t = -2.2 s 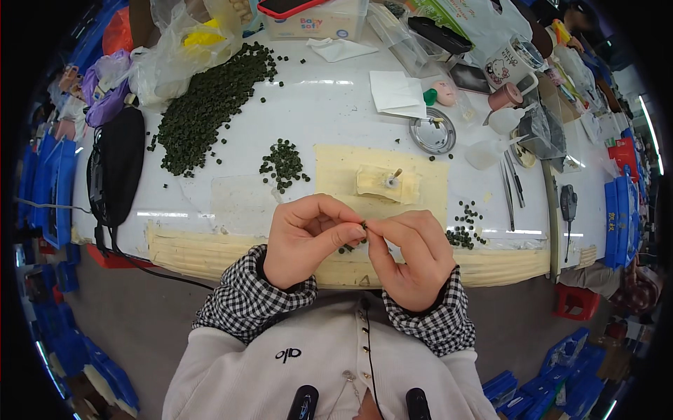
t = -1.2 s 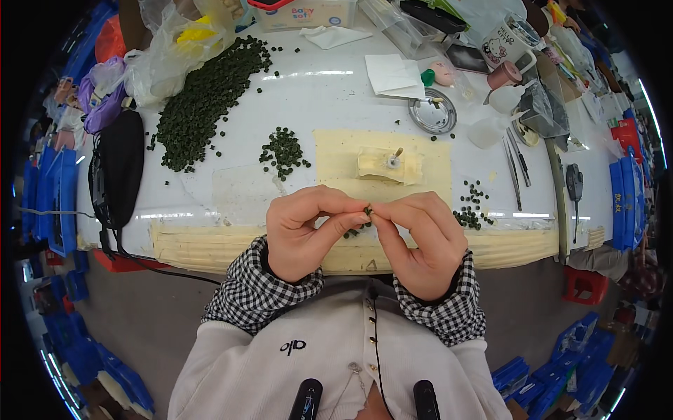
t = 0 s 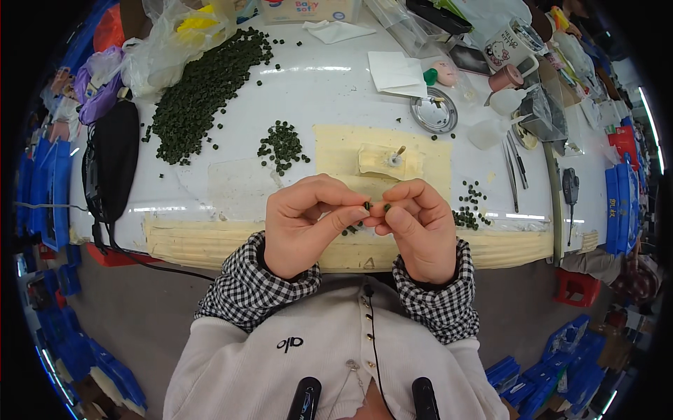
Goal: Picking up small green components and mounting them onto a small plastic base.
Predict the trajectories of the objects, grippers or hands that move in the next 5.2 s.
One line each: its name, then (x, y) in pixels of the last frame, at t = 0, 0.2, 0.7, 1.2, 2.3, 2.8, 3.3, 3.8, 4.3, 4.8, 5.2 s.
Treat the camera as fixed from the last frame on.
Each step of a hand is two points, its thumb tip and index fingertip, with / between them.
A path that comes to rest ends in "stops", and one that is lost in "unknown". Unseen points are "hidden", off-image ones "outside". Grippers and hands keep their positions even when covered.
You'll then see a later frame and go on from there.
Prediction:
thin needle applicator: (400, 151) (400, 151) (400, 151) (400, 151) (400, 151) (432, 163) (396, 195) (421, 162) (392, 153) stops
small dark green plastic base: (367, 206) (370, 208) (375, 211) (368, 200) (366, 195) (366, 196) (371, 198) (369, 197) (363, 194) stops
small green component: (387, 208) (388, 208) (378, 211) (371, 200) (369, 194) (369, 196) (373, 198) (371, 197) (365, 194) stops
left hand: (356, 215)/(362, 202) (357, 219)/(364, 205) (362, 222)/(367, 207) (354, 211)/(358, 198) (355, 206)/(361, 189) (357, 206)/(363, 191) (359, 208)/(366, 194) (357, 206)/(363, 191) (352, 205)/(358, 188) (352, 204)/(359, 188) (347, 203)/(354, 188)
right hand: (393, 211)/(386, 196) (392, 211)/(385, 198) (376, 222)/(376, 207) (373, 223)/(371, 197) (420, 172)/(424, 149) (436, 165)/(443, 158) (415, 189)/(409, 181) (434, 160)/(432, 156) (406, 180)/(408, 161) (374, 223)/(371, 192) (400, 214)/(402, 182)

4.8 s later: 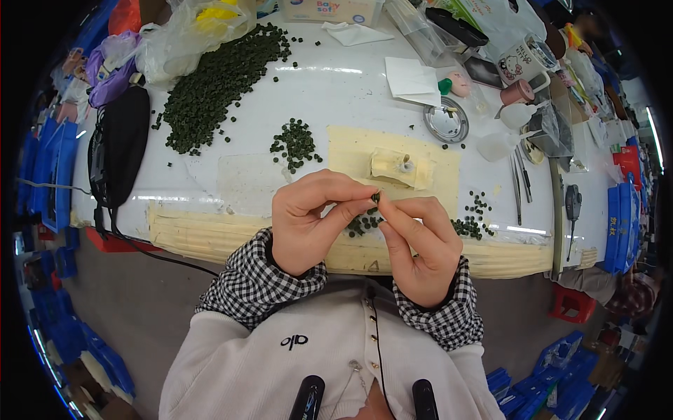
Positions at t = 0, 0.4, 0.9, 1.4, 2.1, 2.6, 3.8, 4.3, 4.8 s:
small dark green plastic base: (375, 197) (371, 197) (367, 211) (363, 226) (365, 228) hidden hidden hidden hidden
small green component: (377, 197) (373, 197) (369, 211) (365, 226) (366, 228) hidden hidden hidden hidden
small dark green plastic base: hidden hidden hidden hidden hidden hidden (287, 188) (315, 194) (352, 203)
left hand: (362, 206)/(371, 191) (358, 205)/(365, 190) (338, 223)/(346, 212) (349, 233)/(359, 219) (351, 233)/(364, 221) (346, 225)/(357, 215) (290, 189)/(288, 182) (308, 203)/(313, 195) (332, 206)/(354, 189)
right hand: (383, 227)/(383, 196) (409, 219)/(413, 188) (408, 238)/(409, 213) (375, 256)/(368, 228) (378, 255)/(368, 229) (390, 243)/(385, 220) (433, 238)/(436, 225) (419, 242)/(421, 232) (415, 242)/(419, 239)

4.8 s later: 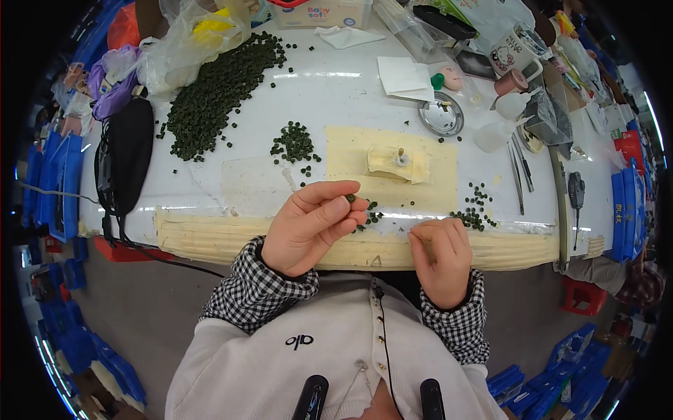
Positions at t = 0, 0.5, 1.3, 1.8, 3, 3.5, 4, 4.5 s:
small dark green plastic base: (350, 198) (380, 217) (377, 227) (377, 225) (385, 228) (383, 218) (377, 208) (377, 212)
small green component: hidden hidden hidden hidden (395, 227) (388, 219) (379, 208) (379, 212)
left hand: (331, 202)/(351, 185) (361, 230)/(368, 212) (359, 231)/(371, 220) (363, 236)/(368, 220) (370, 233)/(377, 220) (370, 225)/(373, 212) (364, 216)/(366, 203) (364, 219)/(368, 206)
right hand: (417, 236)/(420, 233) (395, 232)/(396, 218) (389, 233)/(390, 222) (389, 233)/(392, 219) (388, 237)/(391, 216) (388, 233)/(386, 208) (382, 233)/(378, 198) (379, 234)/(378, 205)

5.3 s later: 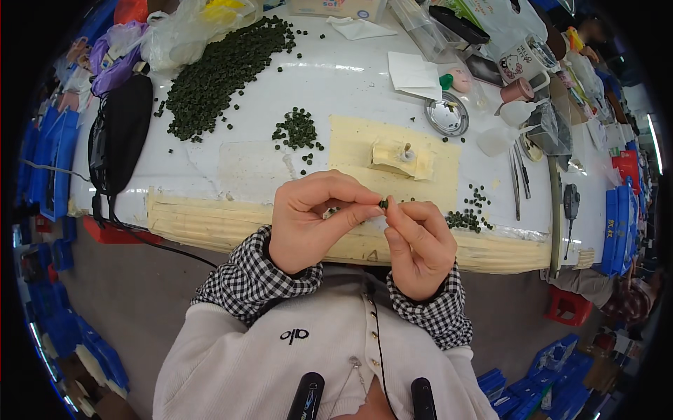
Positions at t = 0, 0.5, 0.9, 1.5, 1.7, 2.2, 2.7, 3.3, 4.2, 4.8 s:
thin needle applicator: (407, 148) (407, 148) (407, 148) (407, 148) (409, 159) (416, 199) (405, 200) (414, 147) (406, 149) (406, 149)
small dark green plastic base: hidden hidden hidden hidden hidden hidden hidden hidden (304, 172) (331, 184)
left hand: (368, 212)/(374, 199) (364, 212)/(374, 199) (367, 210)/(374, 194) (363, 204)/(370, 190) (363, 202)/(371, 189) (366, 206)/(375, 192) (367, 207)/(376, 195) (367, 207)/(376, 194) (297, 204)/(299, 196) (296, 172)/(296, 165)
right hand: (383, 228)/(386, 198) (381, 229)/(383, 200) (387, 221)/(390, 193) (421, 170)/(427, 149) (413, 151)/(418, 139) (427, 192)/(430, 183) (412, 191)/(412, 183) (422, 147)/(430, 142) (443, 223)/(448, 220) (442, 212)/(446, 207)

